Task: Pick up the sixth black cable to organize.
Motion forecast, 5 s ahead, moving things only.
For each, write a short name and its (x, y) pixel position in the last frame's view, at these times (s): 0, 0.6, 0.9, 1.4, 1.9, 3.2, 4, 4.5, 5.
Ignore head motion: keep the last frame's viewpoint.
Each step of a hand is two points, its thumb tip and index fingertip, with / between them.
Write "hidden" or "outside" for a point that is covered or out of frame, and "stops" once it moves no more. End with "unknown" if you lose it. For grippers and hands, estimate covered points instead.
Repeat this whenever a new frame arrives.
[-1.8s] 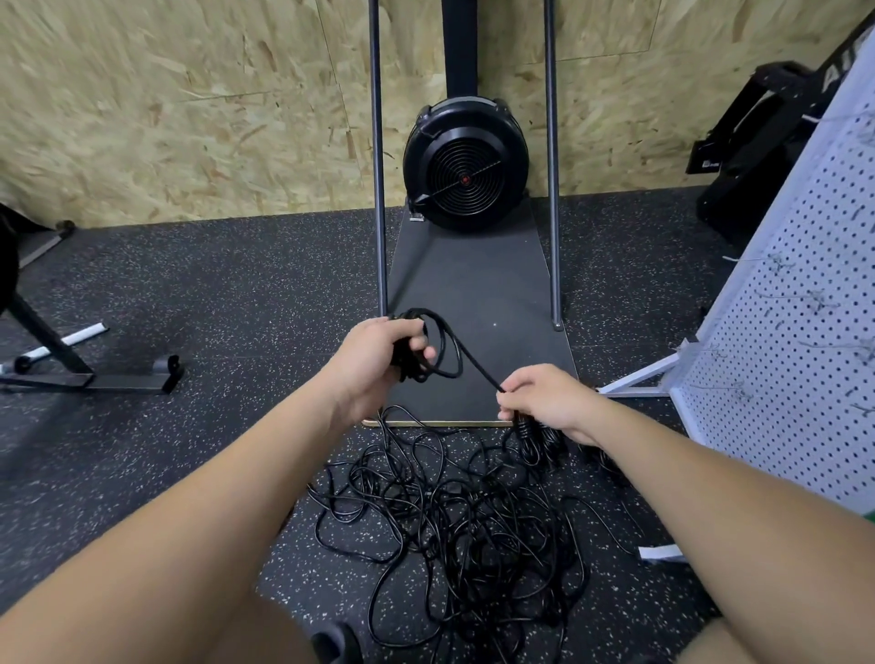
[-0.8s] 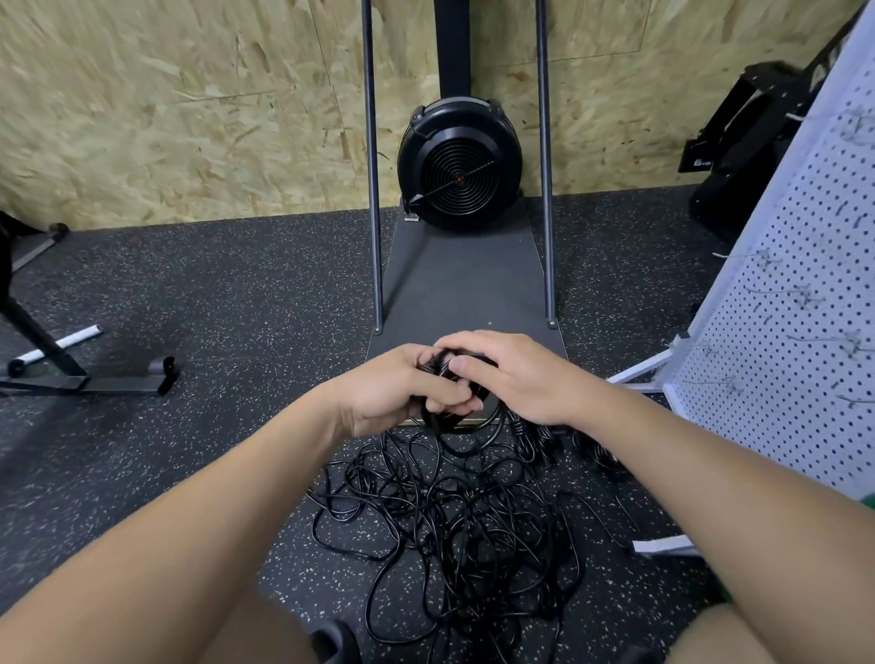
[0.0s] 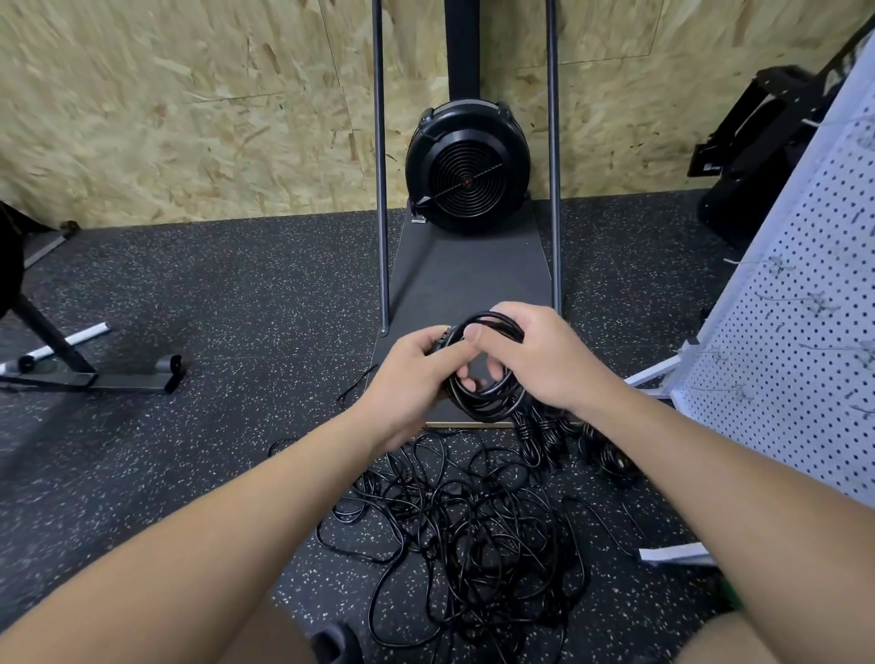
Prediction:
black power cable: (484, 367) (505, 358) (476, 347) (437, 387) (450, 410) (448, 383) (454, 377) (451, 383) (447, 372)
left hand: (480, 344)/(476, 357) (492, 340)/(498, 345) (459, 297)/(475, 308) (446, 305)/(448, 352) (468, 343)/(458, 364) (456, 311)/(440, 343) (451, 307)/(427, 346) (442, 323)/(445, 339) (425, 318)/(422, 338)
right hand: (469, 328)/(486, 352) (506, 280)/(520, 343) (486, 299)/(489, 343) (500, 342)/(514, 366) (496, 349)/(501, 357) (466, 343)/(449, 359) (454, 410)/(451, 344) (455, 372)/(458, 314) (487, 318)/(468, 334)

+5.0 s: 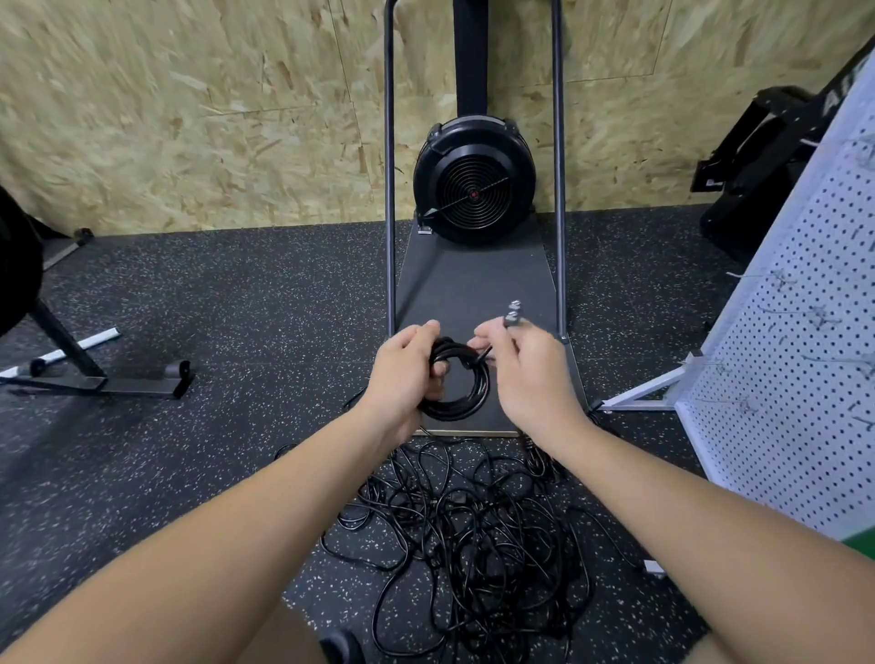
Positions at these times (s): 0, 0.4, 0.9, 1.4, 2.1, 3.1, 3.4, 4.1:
black power cable: (457, 378) (474, 357) (515, 375) (512, 392) (497, 374) (487, 370) (485, 376) (546, 375)
left hand: (436, 326)/(433, 345) (465, 304)/(446, 332) (508, 387)/(477, 360) (517, 368)/(500, 370) (492, 343)/(485, 357) (486, 347)/(487, 347) (477, 350)/(485, 338) (548, 353)/(554, 338)
right hand: (497, 326)/(477, 342) (541, 321)/(528, 334) (543, 314)/(538, 339) (536, 311)/(524, 346) (521, 339)/(517, 341) (491, 389)/(474, 366) (517, 389)/(484, 378) (546, 394)/(540, 377)

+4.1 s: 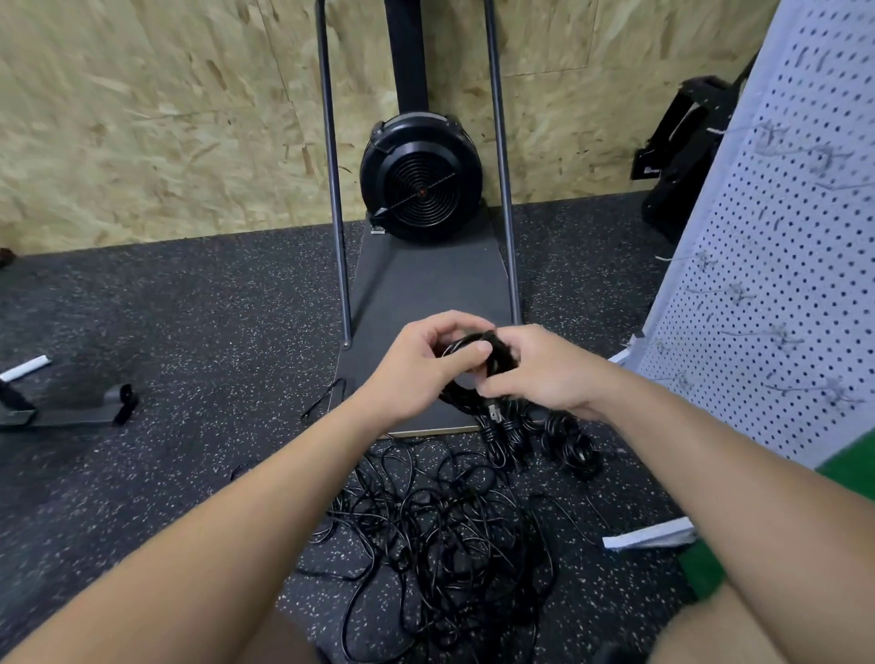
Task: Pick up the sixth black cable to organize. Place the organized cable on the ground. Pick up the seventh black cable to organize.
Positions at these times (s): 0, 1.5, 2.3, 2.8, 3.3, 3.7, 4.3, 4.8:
black power cable: (477, 372) (590, 449) (576, 469) stops
black power cable: hidden hidden (472, 482) (443, 419) (422, 323) (427, 355) (398, 316) (377, 320)
left hand: (484, 349)/(489, 334) (572, 469)/(566, 461) (465, 496)/(463, 477) (415, 412)/(416, 421) (404, 369)/(403, 369) (432, 375)/(442, 402) (415, 319)/(417, 339) (390, 309)/(396, 335)
right hand: (485, 390)/(479, 373) (600, 456)/(601, 449) (497, 489)/(487, 452) (479, 464)/(490, 482) (436, 314)/(437, 332) (446, 291)/(444, 316) (412, 432)/(401, 411) (375, 428)/(380, 426)

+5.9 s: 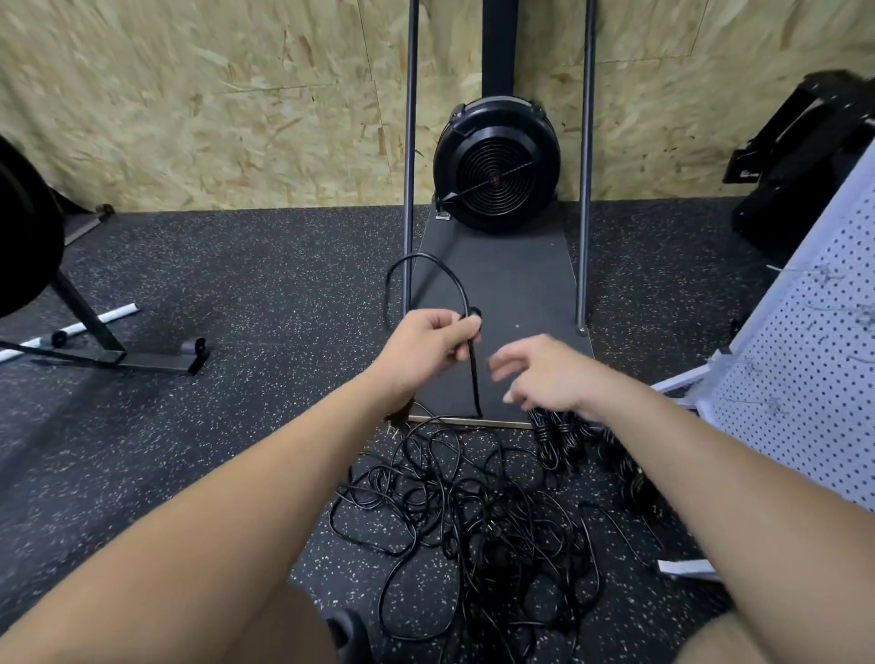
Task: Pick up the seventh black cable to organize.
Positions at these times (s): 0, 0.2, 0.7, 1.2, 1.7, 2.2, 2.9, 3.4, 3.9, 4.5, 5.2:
black power cable: (444, 315) (438, 325) (450, 356) (492, 341) (471, 344) (461, 345) (498, 326) (507, 306) (488, 327) (495, 354) (476, 359)
left hand: (478, 321)/(473, 345) (480, 307)/(480, 328) (469, 312)/(477, 358) (491, 348)/(479, 371) (486, 314)/(492, 330) (465, 314)/(470, 338) (495, 361)/(499, 368) (492, 313)/(507, 312) (464, 369)/(469, 376) (490, 346)/(488, 352) (431, 348)/(428, 363)
right hand: (515, 392)/(489, 370) (474, 421)/(467, 412) (482, 350)/(487, 373) (517, 315)/(510, 313) (469, 435)/(466, 434) (449, 420)/(471, 432) (546, 256)/(532, 275) (474, 390)/(470, 388) (534, 296)/(524, 301) (494, 351)/(496, 351) (523, 369)/(531, 380)

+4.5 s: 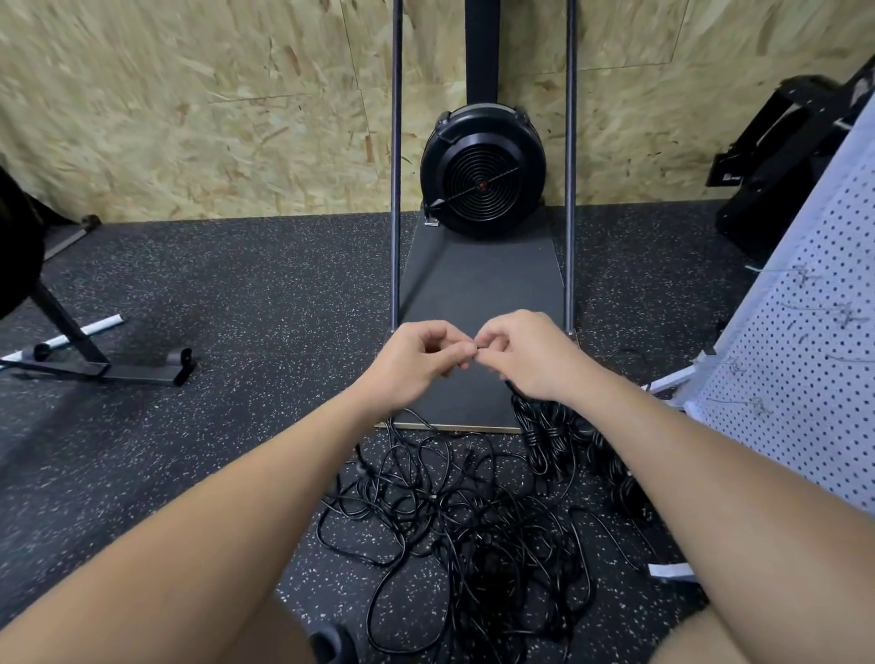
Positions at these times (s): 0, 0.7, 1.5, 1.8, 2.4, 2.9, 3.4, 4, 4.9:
black power cable: (476, 359) (459, 365) (473, 362) (459, 353) (471, 374) (450, 333) (444, 376) (485, 363) (454, 380)
left hand: (471, 351)/(469, 357) (414, 354)/(411, 370) (422, 365)/(411, 381) (448, 349)/(461, 344) (494, 352)/(482, 384) (426, 294)/(440, 315) (453, 335)/(453, 353) (482, 330)/(477, 356) (465, 330)/(460, 367)
right hand: (475, 356)/(478, 356) (504, 373)/(512, 385) (537, 384)/(556, 392) (513, 403)/(539, 409) (485, 358)/(506, 345) (504, 417)/(505, 398) (470, 384)/(463, 386) (514, 370)/(523, 359) (469, 371)/(470, 377)

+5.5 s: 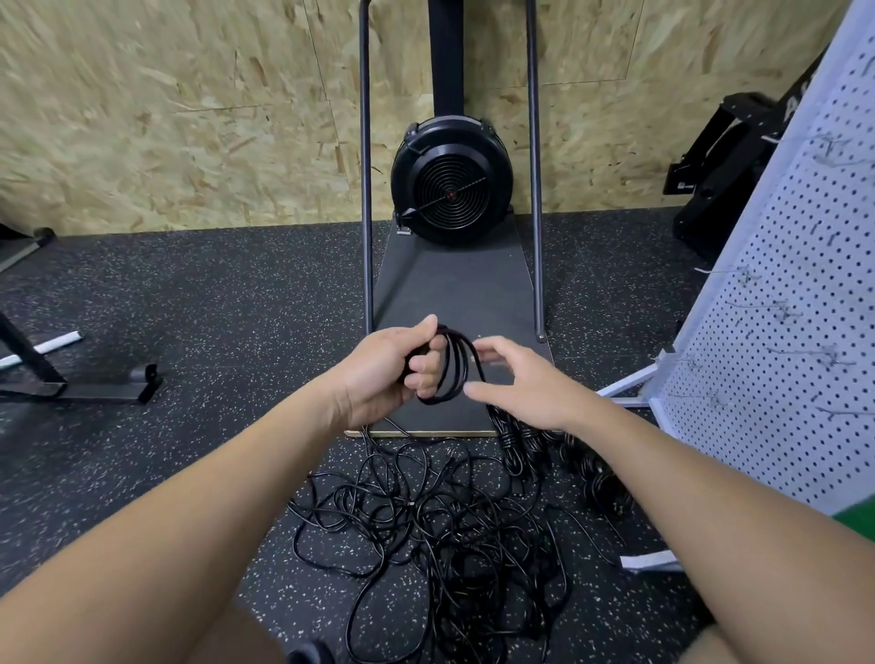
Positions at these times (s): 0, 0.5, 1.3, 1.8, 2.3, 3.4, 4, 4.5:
black power cable: (448, 364) (402, 339) (435, 390) (427, 339) (380, 328) (420, 331) (398, 344) (457, 394)
left hand: (439, 320)/(438, 347) (390, 301)/(392, 320) (455, 368)/(447, 385) (416, 309)/(416, 328) (373, 313)/(370, 312) (398, 293)/(405, 318) (398, 304)/(406, 325) (477, 368)/(456, 388)
right hand: (464, 389)/(469, 351) (495, 404)/(498, 406) (459, 360)/(464, 351) (476, 451)/(476, 434) (469, 372)/(470, 381) (488, 397)/(490, 383) (447, 389)/(455, 404) (445, 371)/(447, 353)

